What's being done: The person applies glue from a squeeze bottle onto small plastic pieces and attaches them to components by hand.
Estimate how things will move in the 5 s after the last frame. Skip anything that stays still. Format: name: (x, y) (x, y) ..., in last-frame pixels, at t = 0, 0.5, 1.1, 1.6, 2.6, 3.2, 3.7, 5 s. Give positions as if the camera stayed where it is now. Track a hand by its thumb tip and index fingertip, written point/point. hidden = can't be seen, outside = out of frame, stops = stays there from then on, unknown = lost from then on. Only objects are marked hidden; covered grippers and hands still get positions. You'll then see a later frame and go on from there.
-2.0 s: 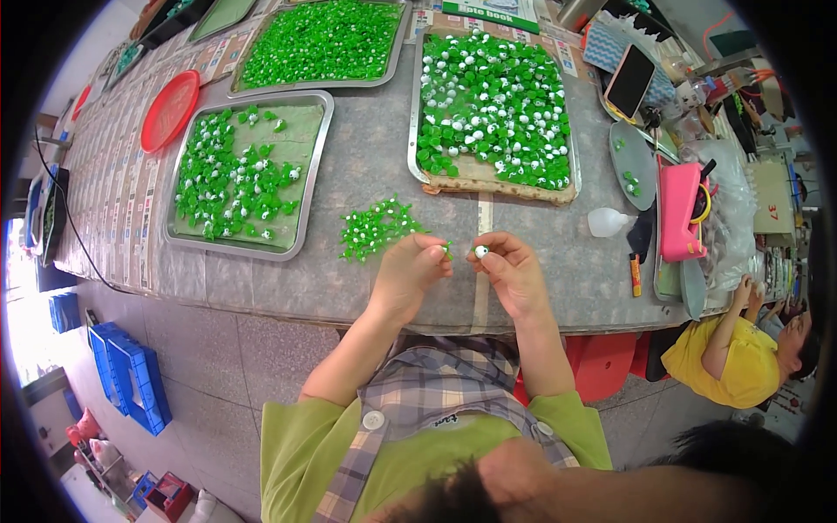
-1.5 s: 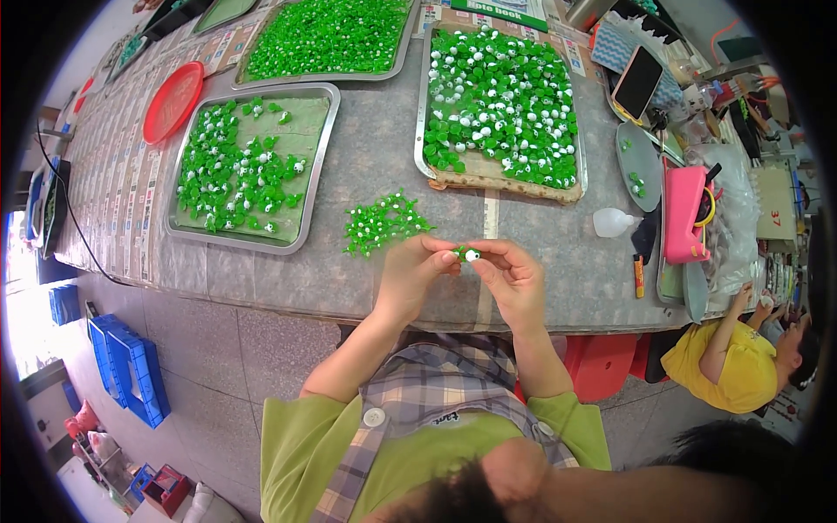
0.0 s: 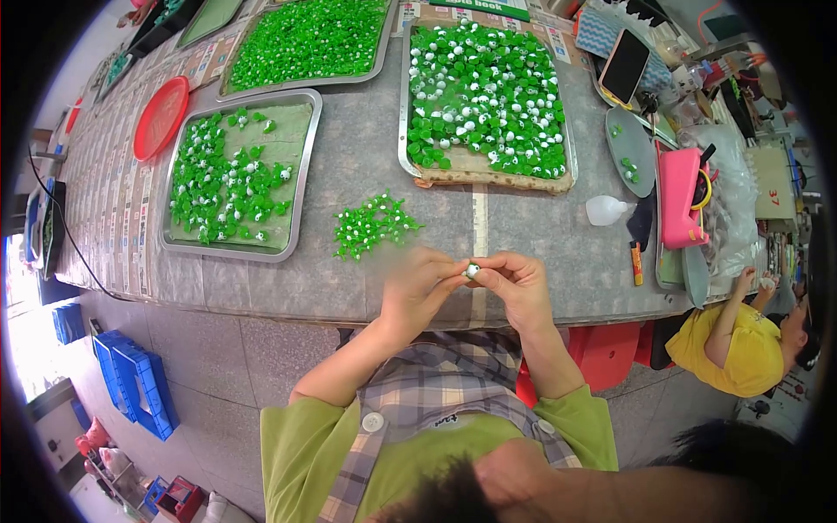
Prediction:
translucent glue squeeze bottle: (605, 209) (605, 209) (605, 209) (605, 211) (487, 246) (471, 270) (543, 250) (512, 264)
left hand: (461, 282)/(462, 264) (453, 273)/(458, 258) (300, 201)/(292, 190) (415, 229)/(414, 221) (425, 233)/(421, 224) (428, 254)/(430, 244) (421, 237)/(423, 234) (426, 237)/(430, 241)
right hand: (480, 273)/(475, 263) (475, 264)/(468, 258) (617, 227)/(635, 221) (596, 209)/(604, 202) (473, 259)/(474, 234) (460, 281)/(452, 238) (541, 261)/(545, 243) (524, 274)/(536, 246)

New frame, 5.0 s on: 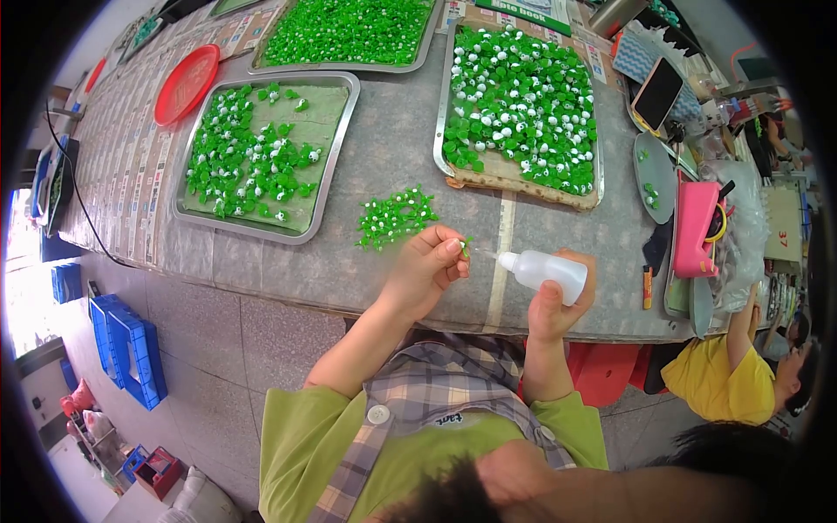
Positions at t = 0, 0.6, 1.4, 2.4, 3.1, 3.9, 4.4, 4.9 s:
translucent glue squeeze bottle: (547, 275) (554, 271) (550, 275) (624, 234) stops
small green plastic piece: (464, 247) (462, 245) hidden hidden hidden (472, 253) (473, 267) (477, 269)
white and green plastic component: hidden hidden hidden hidden (504, 229) (480, 256) (480, 269) (481, 273)
right hand: (550, 286)/(562, 260) (559, 285)/(568, 259) (557, 287)/(563, 263) (590, 211)/(604, 208) (510, 232)/(501, 218) (489, 263)/(488, 245) (487, 272)/(483, 258) (490, 272)/(485, 264)

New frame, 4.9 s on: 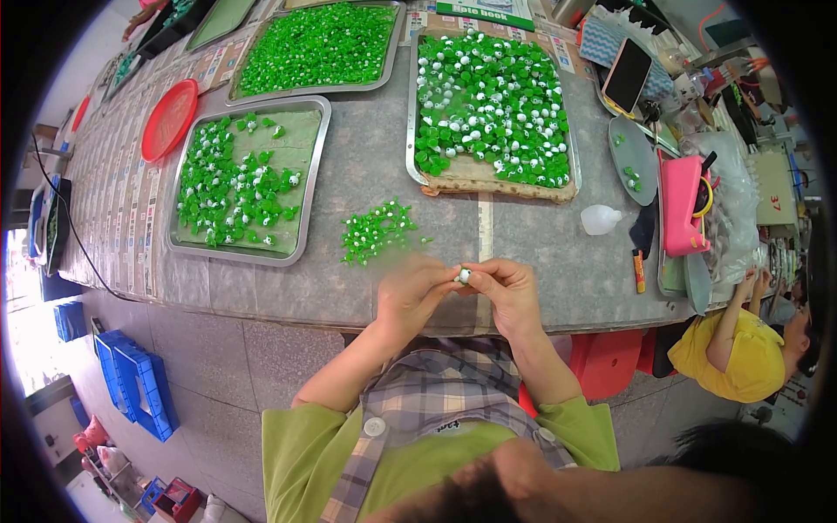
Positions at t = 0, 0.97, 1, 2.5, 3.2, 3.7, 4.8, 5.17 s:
translucent glue squeeze bottle: (600, 220) (600, 220) (600, 220) (535, 282) (524, 277) (534, 274) (540, 275) (613, 225)
small green plastic piece: (460, 272) (307, 196) (288, 193) hidden hidden hidden hidden hidden
white and green plastic component: (464, 276) (311, 196) (292, 192) hidden hidden hidden hidden hidden
small green plastic piece: hidden hidden hidden (442, 257) (444, 258) hidden (444, 254) (415, 244)
left hand: (454, 282)/(455, 267) (311, 208)/(303, 200) (303, 207)/(294, 200) (431, 251)/(436, 250) (434, 251)/(438, 252) unknown
right hand: (474, 274)/(468, 266) (572, 244)/(583, 229) (588, 242)/(603, 230) (538, 299)/(550, 265) (523, 288)/(540, 260) (533, 284)/(547, 259) (543, 283)/(552, 260) (608, 227)/(616, 211)

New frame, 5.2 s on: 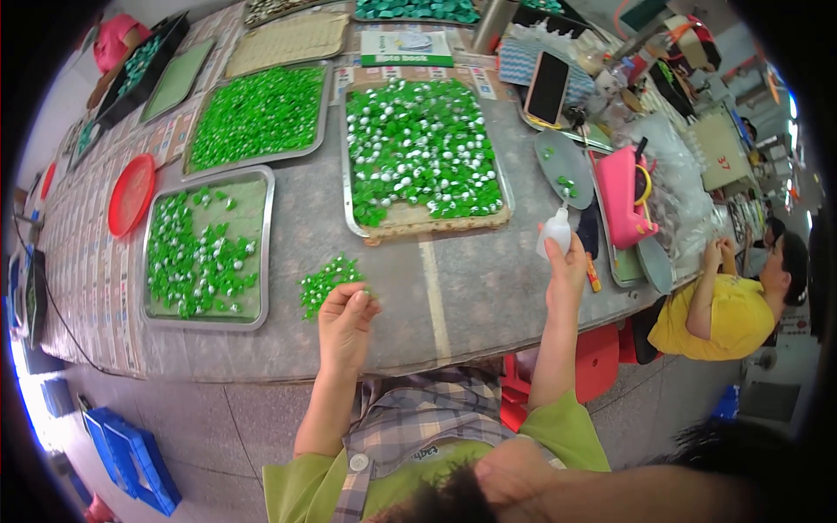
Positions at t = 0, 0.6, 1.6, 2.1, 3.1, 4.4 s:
small green plastic piece: (368, 292) (373, 290) (405, 293) (407, 298) (410, 300) (423, 305)
white and green plastic component: hidden hidden (415, 287) (416, 296) (417, 302) (427, 307)
left hand: (361, 294)/(361, 287) (362, 290)/(363, 285) (392, 291)/(395, 289) (394, 296)/(398, 292) (404, 305)/(401, 302) (418, 316)/(418, 301)
right hand: (550, 239)/(556, 222) (477, 219)/(480, 215) (422, 298)/(415, 280) (424, 298)/(417, 282) (423, 307)/(418, 291) (437, 305)/(428, 297)

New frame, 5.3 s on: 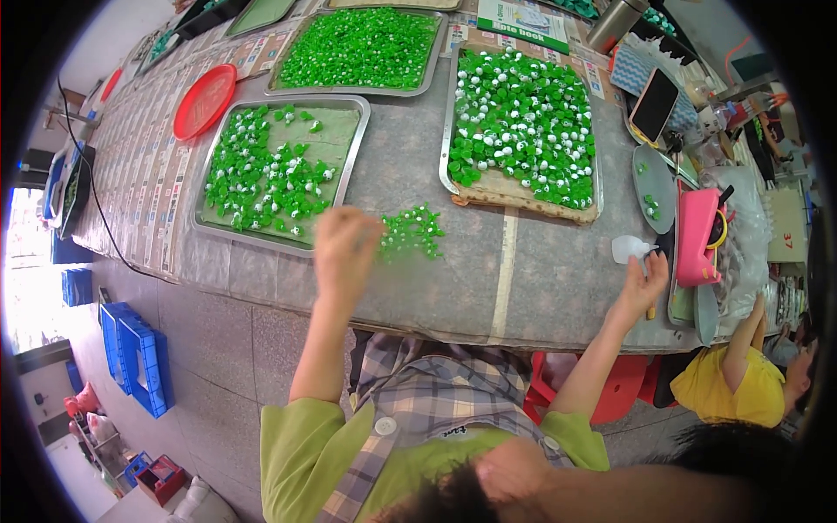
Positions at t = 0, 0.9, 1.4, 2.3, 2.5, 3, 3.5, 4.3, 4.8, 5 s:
translucent glue squeeze bottle: (629, 248) (503, 279) (535, 278) (553, 290) (551, 290) (548, 289) (553, 285) (551, 288) (613, 248) (617, 248)
small green plastic piece: hidden (476, 261) (466, 265) (468, 265) (468, 265) (469, 266) (468, 267) (458, 260) (451, 255) hidden
left hand: (374, 231)/(369, 218) (466, 264)/(465, 257) (460, 265)/(461, 260) (459, 260)/(463, 258) (459, 261)/(462, 260) stops
right hand: (637, 257)/(659, 255) (492, 292)/(502, 254) (519, 294)/(529, 262) (553, 299)/(566, 278) (550, 298)/(564, 278) (545, 295)/(558, 277) (553, 292)/(564, 274) (557, 295)/(563, 279) (612, 248)/(623, 234) (616, 246)/(630, 234)

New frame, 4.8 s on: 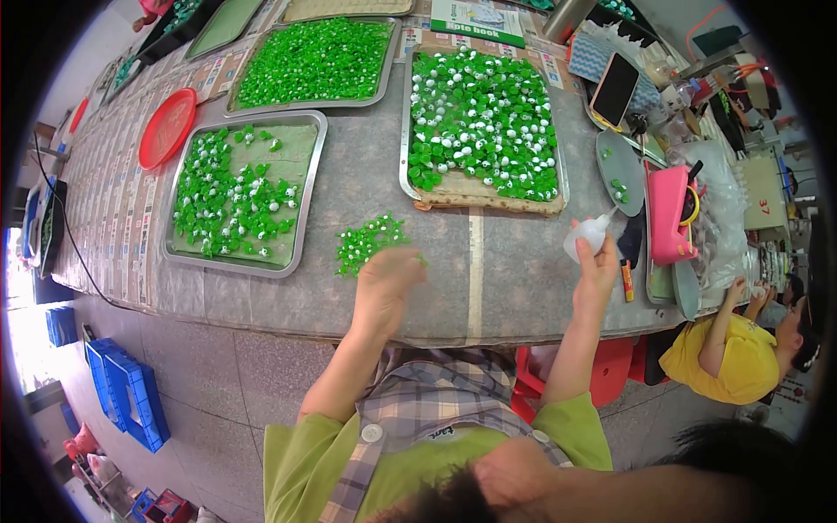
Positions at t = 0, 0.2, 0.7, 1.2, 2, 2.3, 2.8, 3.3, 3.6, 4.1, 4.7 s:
small green plastic piece: (422, 261) hidden hidden hidden (443, 272) (446, 272) (456, 274) (466, 278) (464, 275) (462, 274) hidden
white and green plastic component: hidden hidden hidden (465, 172) (454, 272) (454, 274) (460, 277) (469, 281) (468, 277) (466, 277) hidden
left hand: (415, 264)/(415, 252) (415, 262)/(416, 251) (411, 258)/(413, 253) (414, 262)/(413, 257) (434, 273)/(432, 268) (439, 274)/(438, 269) (449, 281)/(448, 275) (458, 290)/(459, 276) (456, 288)/(458, 271) (454, 285)/(458, 271) (289, 210)/(280, 198)
right hand: (585, 237)/(595, 223) (589, 235)/(603, 222) (467, 152)/(469, 149) (468, 173)/(469, 163) (457, 279)/(455, 261) (457, 280)/(455, 262) (468, 281)/(463, 267) (477, 282)/(470, 270) (478, 276)/(471, 268) (474, 275)/(466, 270) (580, 252)/(586, 240)

